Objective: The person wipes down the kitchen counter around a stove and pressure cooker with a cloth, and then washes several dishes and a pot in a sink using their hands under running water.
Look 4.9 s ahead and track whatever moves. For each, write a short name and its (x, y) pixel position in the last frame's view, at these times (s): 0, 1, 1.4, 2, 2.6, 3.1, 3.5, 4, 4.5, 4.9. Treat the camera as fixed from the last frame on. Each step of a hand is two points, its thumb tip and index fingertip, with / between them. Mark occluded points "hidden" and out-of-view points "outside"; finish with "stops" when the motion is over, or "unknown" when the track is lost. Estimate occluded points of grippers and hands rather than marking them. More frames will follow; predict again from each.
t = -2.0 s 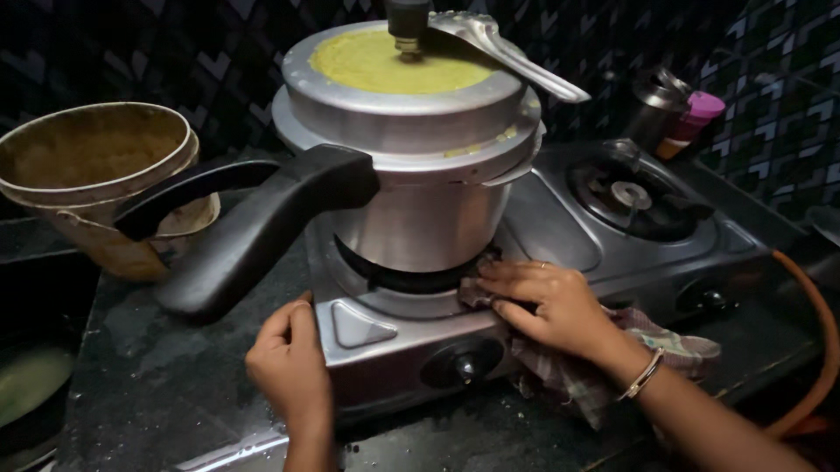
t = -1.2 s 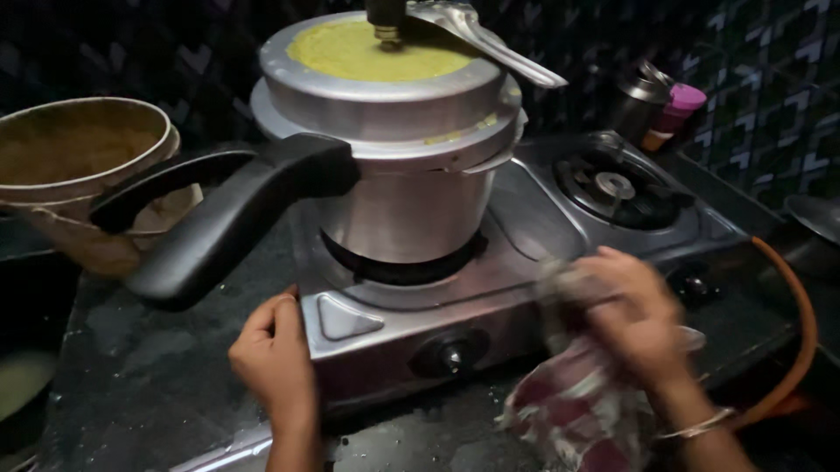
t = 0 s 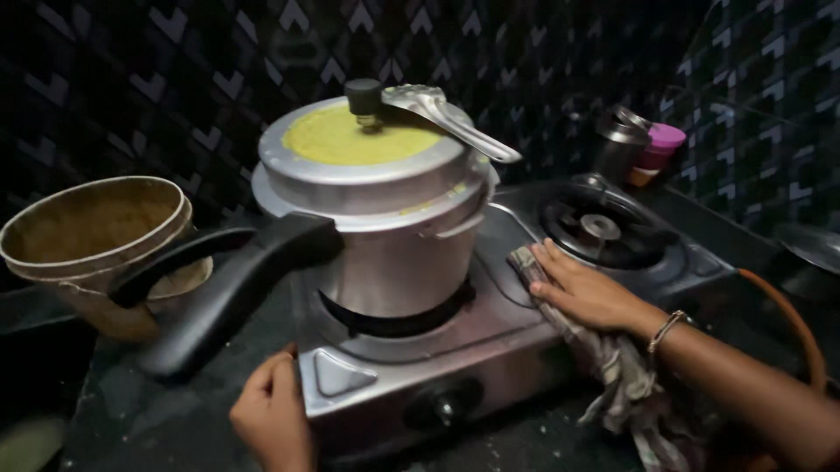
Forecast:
maroon and white checked cloth: (610, 361) (634, 378) (602, 332) (599, 456) (617, 417) outside outside outside outside (632, 428)
left hand: (283, 359)/(287, 347) (292, 368)/(298, 357) (291, 366)/(296, 353) (295, 370)/(300, 353) (300, 370)/(304, 348) (296, 374)/(300, 356) (300, 374)/(302, 354) (287, 380)/(291, 358) (284, 404)/(284, 379) (277, 428)/(269, 406)
right hand: (541, 282)/(539, 244) (579, 312)/(564, 274) (490, 234)/(486, 228) (527, 404)/(500, 327) (601, 354)/(629, 305) (513, 444)/(535, 404) (451, 385)/(468, 380) outside/(393, 464) (516, 440)/(491, 396) (637, 360)/(658, 327)

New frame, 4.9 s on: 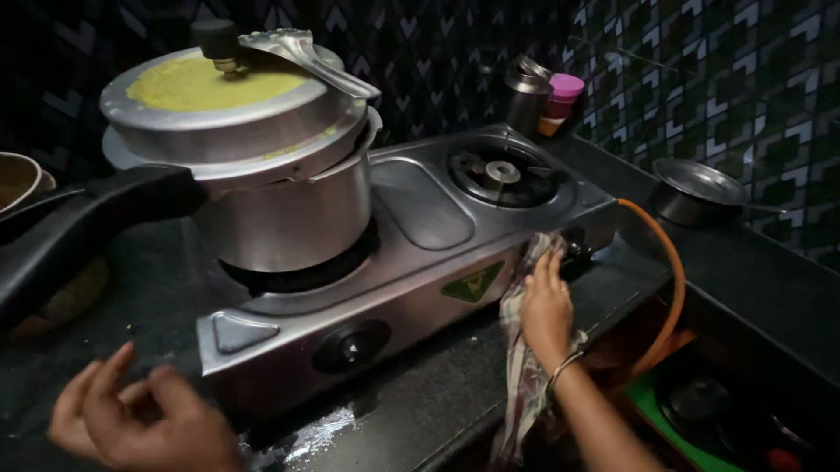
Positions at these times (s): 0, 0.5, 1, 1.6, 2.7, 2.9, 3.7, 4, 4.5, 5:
maroon and white checked cloth: (525, 341) (547, 328) (534, 268) (500, 285) (511, 311) (510, 344) (516, 356) (416, 410) (244, 444) outside
left hand: (163, 383)/(149, 362) (489, 409)/(467, 376) (496, 224)/(509, 199) (333, 322)/(333, 299) (213, 335)/(203, 308) (211, 337)/(204, 309) (200, 341)/(192, 315) (212, 340)/(204, 313) (185, 348)/(192, 330) (111, 399)/(126, 376)
right hand: (525, 283)/(540, 251) (577, 323)/(587, 261) (656, 319)/(696, 275) (480, 197)/(494, 150) (403, 220)/(388, 199) (415, 254)/(408, 221) (510, 275)/(537, 250) (402, 354)/(452, 326) (272, 403)/(287, 343) (183, 384)/(175, 328)

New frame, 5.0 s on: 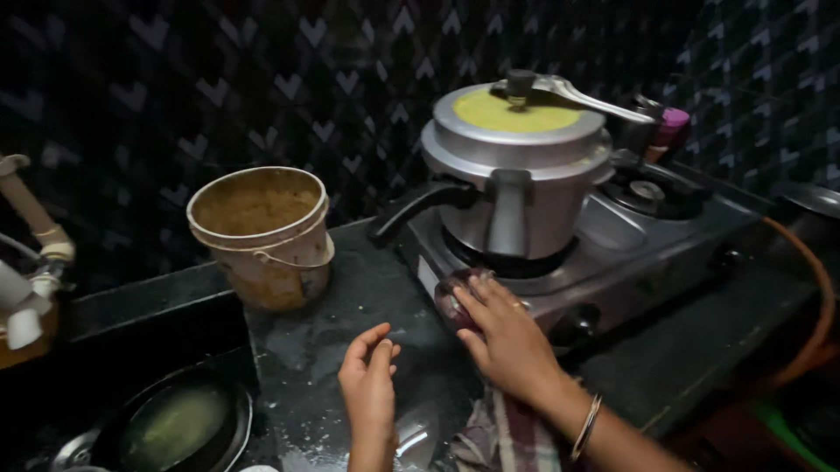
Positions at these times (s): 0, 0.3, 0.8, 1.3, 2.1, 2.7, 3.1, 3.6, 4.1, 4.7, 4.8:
maroon and white checked cloth: (499, 406) (495, 367) (421, 339) (436, 394) (479, 409) (643, 343) (677, 329) (592, 387) (699, 319) (596, 401) (617, 383)
left hand: (388, 342)/(388, 328) (371, 339)/(369, 318) (330, 352)/(326, 333) (348, 325)/(349, 310) (460, 451)/(446, 351) (648, 417)/(675, 389) (694, 373)/(711, 338) (558, 410)/(562, 392) (658, 337)/(674, 319) (659, 349)/(675, 328) (679, 339)/(700, 318)
right hand: (466, 330)/(460, 284) (423, 275)/(409, 251) (390, 190)/(410, 182) (403, 215)/(421, 195) (533, 389)/(535, 337) (799, 274)/outside (743, 276)/(774, 264) (607, 360)/(615, 322) (759, 277)/(765, 266) (596, 435)/(604, 433) (634, 404)/(632, 402)

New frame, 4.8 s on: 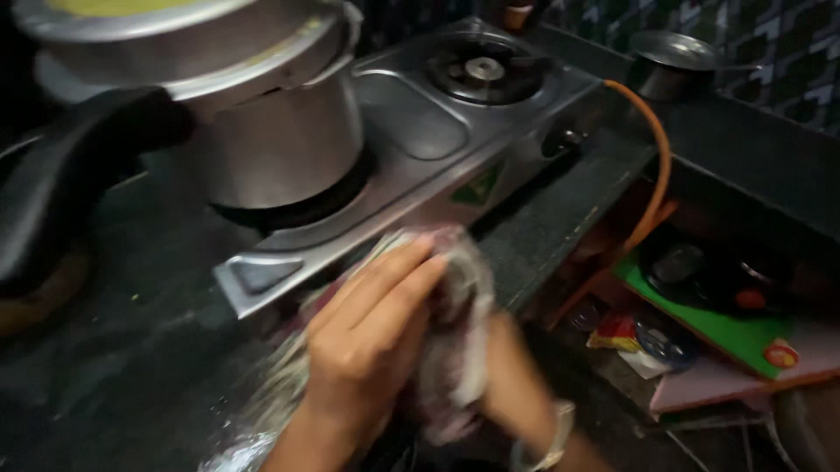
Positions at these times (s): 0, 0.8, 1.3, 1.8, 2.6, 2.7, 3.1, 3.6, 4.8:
maroon and white checked cloth: (407, 334) (370, 376) (97, 455) (400, 344) (170, 388) (163, 387) (396, 340) outside outside
left hand: (423, 286)/(436, 257) outside/(264, 432) outside (263, 451)/(220, 398) outside outside outside outside outside
right hand: (460, 335)/(464, 329) (352, 378)/(363, 331) outside outside/(255, 407) outside outside (367, 439)/(301, 408) outside outside

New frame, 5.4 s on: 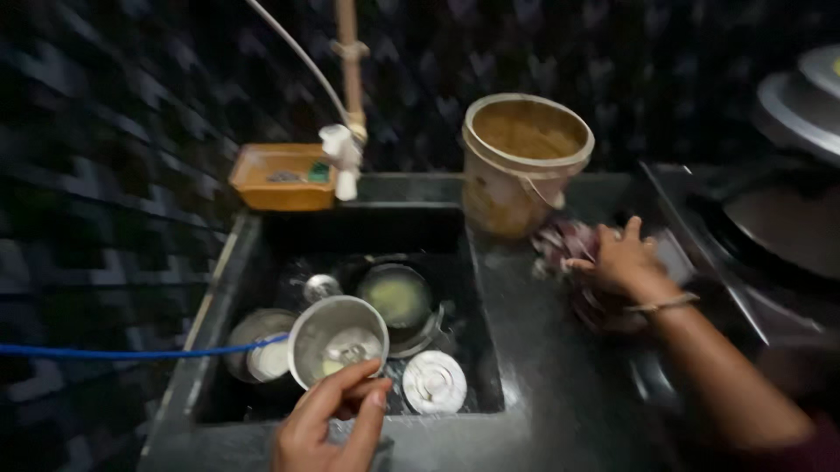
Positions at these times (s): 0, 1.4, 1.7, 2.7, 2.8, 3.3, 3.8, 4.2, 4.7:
maroon and white checked cloth: (591, 269) (561, 236) stops
steel mixer jar with black base: (339, 341) (339, 341) (339, 341) (339, 341) (339, 341) (340, 319) (319, 279) (348, 277) (420, 250)
green scrub pad: (319, 172) (319, 172) (319, 172) hidden hidden hidden hidden hidden (374, 160)
white plastic tap handle: (336, 139) (347, 121) (335, 140) (350, 135) stops
left hand: (370, 395)/(363, 363) (466, 335)/(464, 356) (385, 327)/(396, 322) (303, 428)/(304, 403) (331, 406)/(326, 377) (373, 355)/(375, 350) (285, 251)/(302, 267) (295, 256)/(316, 258) (379, 228)/(389, 232)
right hand: (569, 261)/(588, 221) (313, 103)/(343, 119) (299, 131)/(313, 132) (290, 197)/(298, 174) (278, 182)/(292, 162) (294, 159)/(299, 148) (310, 200)/(314, 184) (293, 197)/(304, 169) (334, 155)/(361, 174)

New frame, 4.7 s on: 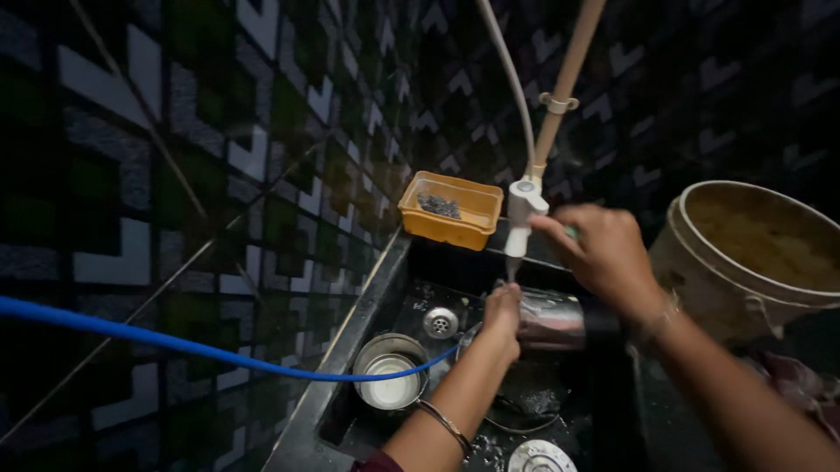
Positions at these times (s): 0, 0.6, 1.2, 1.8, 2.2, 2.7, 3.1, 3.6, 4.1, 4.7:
steel mixer jar with black base: (551, 323) (543, 351) (534, 375) (546, 359) (541, 402) outside outside outside outside outside
green scrub pad: (572, 232) hidden hidden hidden hidden outside outside hidden hidden hidden
left hand: (514, 285)/(521, 291) (504, 290)/(516, 324) (517, 299)/(501, 337) (478, 295)/(494, 322) (518, 268)/(528, 309) (720, 440)/(708, 417) (717, 450)/(721, 458) outside/(734, 451) (674, 459)/(701, 453) outside/(712, 457)
right hand: (538, 219)/(553, 244) (510, 287)/(515, 294) (513, 310)/(510, 299) (554, 309)/(517, 307) (639, 368)/(594, 374) outside/(663, 461) outside outside outside/(621, 467) (579, 469)/(567, 471)

